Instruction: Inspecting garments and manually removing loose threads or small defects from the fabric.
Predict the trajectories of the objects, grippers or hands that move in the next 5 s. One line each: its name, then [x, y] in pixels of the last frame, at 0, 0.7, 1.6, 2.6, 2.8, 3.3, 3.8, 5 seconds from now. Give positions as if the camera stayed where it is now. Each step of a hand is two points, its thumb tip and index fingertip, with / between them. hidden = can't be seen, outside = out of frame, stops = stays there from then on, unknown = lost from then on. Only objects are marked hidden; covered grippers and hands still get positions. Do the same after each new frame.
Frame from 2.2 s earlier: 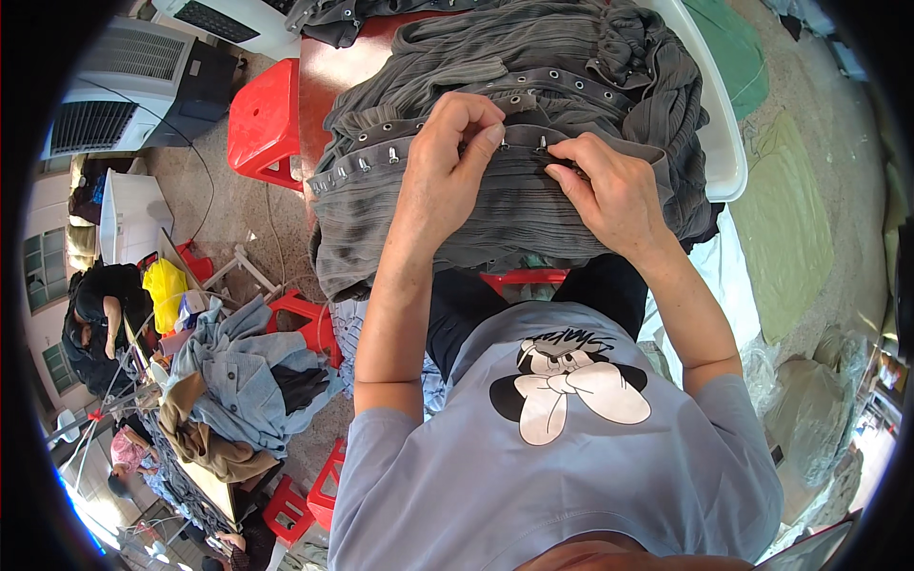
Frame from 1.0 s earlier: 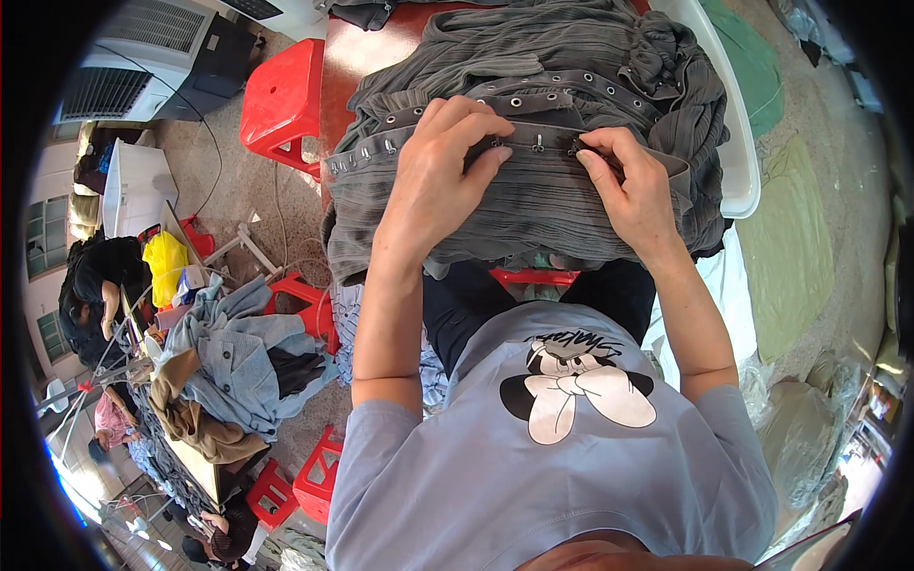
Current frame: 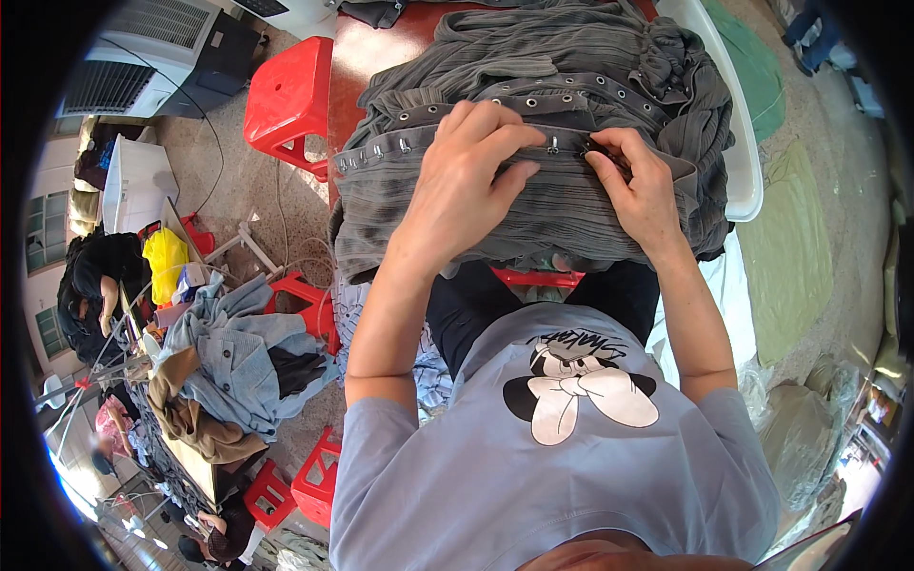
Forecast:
dark grey ribbed garment with hooks and eyelets: [540, 183] [526, 177] [520, 168] [505, 181] [497, 179] [501, 185] [487, 188] [481, 184]
small black thread snips: [606, 153] [575, 165] [587, 141] [541, 154] [547, 158] [543, 151] [499, 150] [511, 148]
left hand: [532, 170]/[533, 147] [502, 124]/[500, 122] [524, 275]/[517, 272] [491, 145]/[486, 131] [443, 121]/[449, 123] [487, 155]/[486, 142] [473, 135]/[472, 138] [449, 148]/[442, 141]
right hand: [591, 157]/[597, 140] [557, 167]/[567, 152] [564, 144]/[570, 133] [531, 163]/[540, 148] [534, 165]/[544, 148] [530, 159]/[538, 140] [502, 160]/[509, 148] [506, 156]/[513, 141]

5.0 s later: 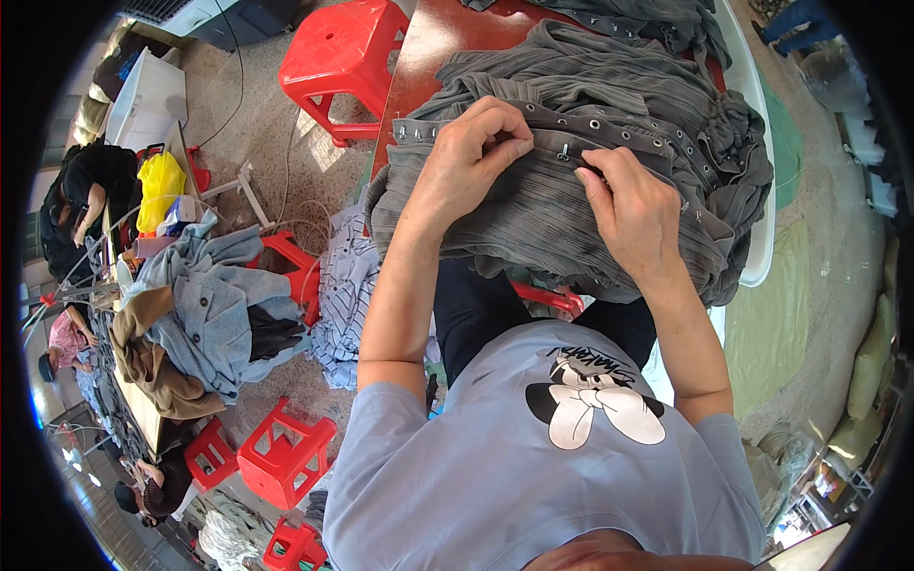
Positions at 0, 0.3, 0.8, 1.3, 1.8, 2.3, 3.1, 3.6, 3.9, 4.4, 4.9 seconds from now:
dark grey ribbed garment with hooks and eyelets: [550, 193] [537, 193] [527, 194] [549, 195] [546, 193] [535, 194] [513, 192] [543, 193] [548, 195] [564, 198] [577, 197]
small black thread snips: [591, 168] [563, 161] [537, 145] [635, 184] [611, 176] [579, 175] [511, 146] [623, 176] [635, 179] [681, 185] [699, 213]
left hand: [526, 147]/[521, 139] [521, 133]/[519, 131] [524, 135]/[519, 135] [503, 157]/[515, 138] [501, 148]/[496, 135] [509, 146]/[508, 136] [497, 125]/[496, 129] [435, 133]/[442, 108] [463, 149]/[474, 116] [517, 166]/[514, 160] [390, 123]/[404, 136]
right hand: [584, 174]/[595, 163] [558, 169]/[573, 162] [544, 158]/[558, 154] [606, 181]/[627, 156] [588, 178]/[604, 153] [561, 177]/[570, 157] [519, 159]/[533, 152] [593, 170]/[611, 141] [624, 183]/[632, 168] [666, 183]/[673, 170] [682, 208]/[689, 201]

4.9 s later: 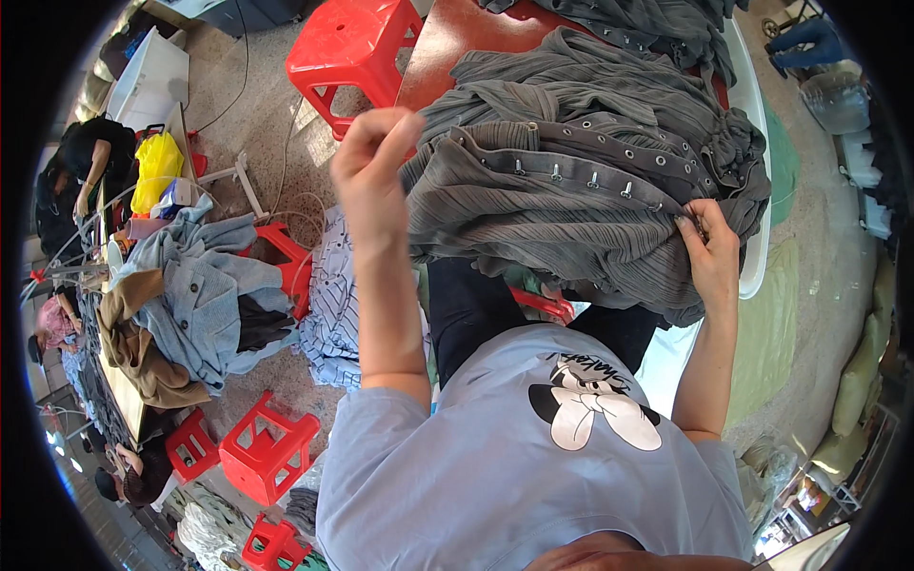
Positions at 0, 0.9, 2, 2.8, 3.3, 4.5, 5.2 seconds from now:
dark grey ribbed garment with hooks and eyelets: [578, 203] [591, 214] [553, 213] [550, 208] [544, 199] [519, 213] [522, 218]
small black thread snips: [697, 224] [687, 246] [553, 179] [584, 176] [591, 174] [507, 184] [520, 184]
left hand: [402, 115]/[415, 130] [558, 180]/[565, 172] [539, 139]/[544, 143] [506, 183]/[517, 166] [464, 140]/[466, 143] [485, 177]/[488, 177] [473, 165]/[477, 167]
right hand: [681, 218]/[688, 211] [654, 236]/[681, 192] [557, 189]/[567, 179] [571, 174]/[575, 166] [576, 171]/[581, 161] [522, 197]/[522, 175] [524, 194]/[534, 182]

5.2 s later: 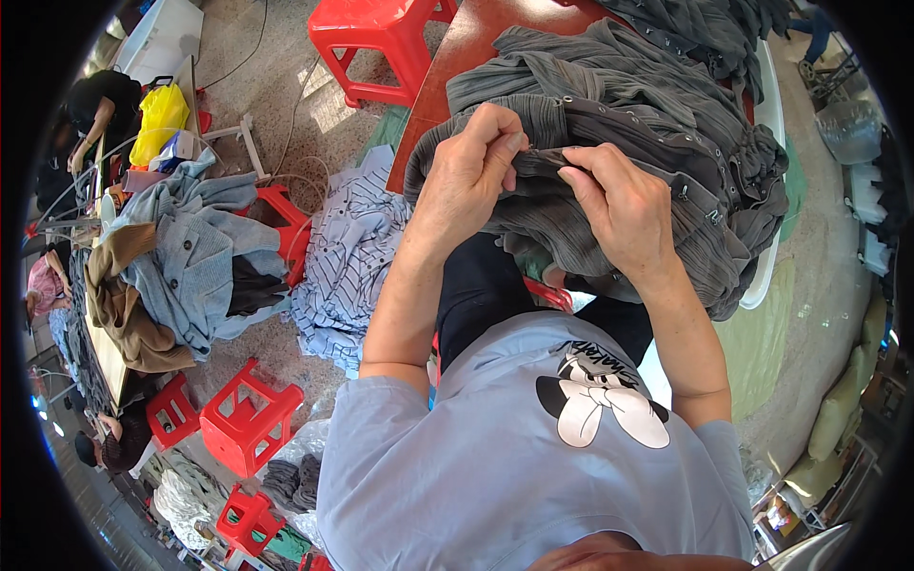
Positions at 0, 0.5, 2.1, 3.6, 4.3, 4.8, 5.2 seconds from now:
dark grey ribbed garment with hooks and eyelets: [560, 197] [557, 201] [571, 204] [586, 220] [587, 223] [557, 229] [550, 235]
small black thread snips: [563, 163] [548, 160] [603, 189] [585, 144] [583, 148] [558, 199] [554, 201]
left hand: [516, 136]/[519, 140] [529, 147]/[525, 148] [470, 186]/[471, 164] [546, 204]/[552, 178] [529, 162]/[529, 174] [521, 154]/[530, 161] [532, 168]/[530, 178]
right hand: [566, 173]/[577, 163] [560, 171]/[569, 165] [597, 196]/[600, 174] [568, 158]/[555, 141] [570, 165]/[557, 148] [551, 210]/[568, 190] [544, 211]/[556, 198]

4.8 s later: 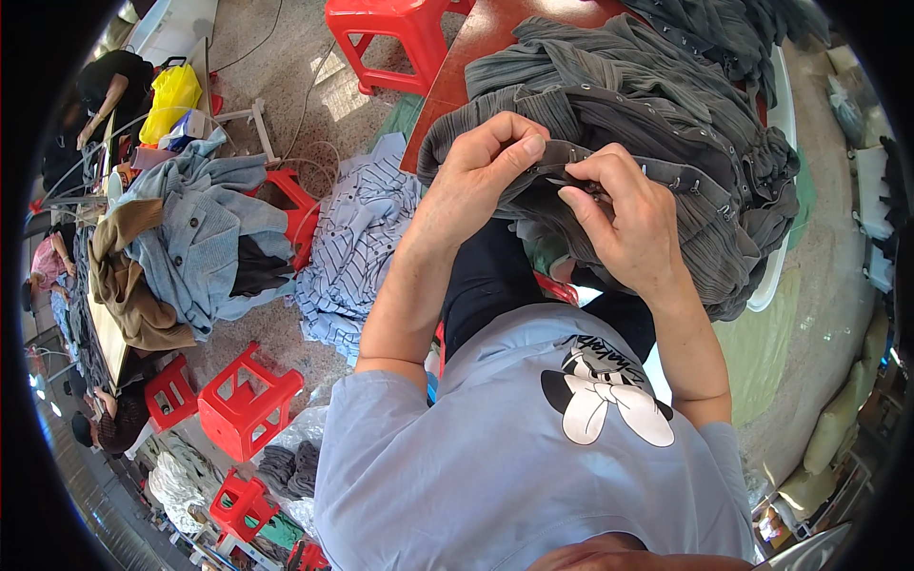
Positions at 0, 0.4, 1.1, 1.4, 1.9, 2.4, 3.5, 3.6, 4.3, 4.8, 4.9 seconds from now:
dark grey ribbed garment with hooks and eyelets: [571, 214] [565, 220] [586, 206] [583, 210] [592, 211] [591, 216] [548, 186] [544, 187] [560, 218] [554, 216] [564, 218]
small black thread snips: [574, 184] [570, 186] [609, 168] [617, 179] [620, 166] [614, 169] [579, 196] [577, 195] [578, 167] [599, 199] [608, 204]
left hand: [539, 137]/[547, 146] [549, 152]/[547, 163] [457, 108]/[456, 102] [522, 143]/[539, 108] [546, 191]/[550, 166] [541, 199]/[528, 187] [507, 173]/[512, 134] [508, 172]/[508, 126] [530, 177]/[527, 134] [528, 167]/[517, 133] [528, 168]/[519, 130]
right hand: [566, 194]/[584, 176] [559, 195]/[572, 183] [582, 181]/[586, 178] [591, 189]/[595, 185] [592, 173]/[596, 171] [589, 177]/[592, 175] [553, 193]/[570, 171] [549, 194]/[570, 177] [542, 171]/[551, 157] [558, 198]/[569, 190] [573, 211]/[580, 196]

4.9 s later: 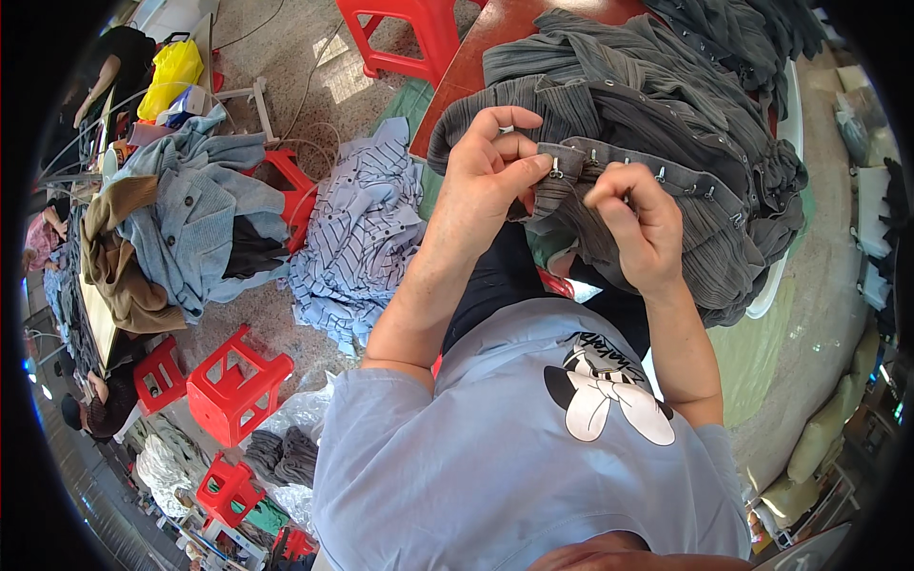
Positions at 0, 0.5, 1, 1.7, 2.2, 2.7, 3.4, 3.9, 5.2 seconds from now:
dark grey ribbed garment with hooks and eyelets: [578, 214] [577, 216] [575, 218] [599, 209] [577, 217] [576, 217] [585, 221] [595, 213] [610, 180]
small black thread snips: [626, 203] [602, 192] [589, 189] [621, 164] [598, 192] [589, 186] [600, 170] [599, 154] [553, 231]
left hand: [545, 160]/[537, 121] [546, 161]/[543, 126] [551, 163]/[550, 130] [549, 162]/[547, 133] [544, 155]/[546, 134] [547, 160]/[549, 139] [546, 162]/[549, 126] [506, 143]/[503, 125] [486, 208]/[518, 203]
right hand: [590, 207]/[597, 192] [583, 196]/[599, 174] [575, 198]/[591, 176] [614, 177]/[617, 158] [578, 197]/[593, 174] [573, 192]/[588, 173] [573, 178]/[563, 139] [575, 167]/[573, 161] [557, 225]/[554, 204]

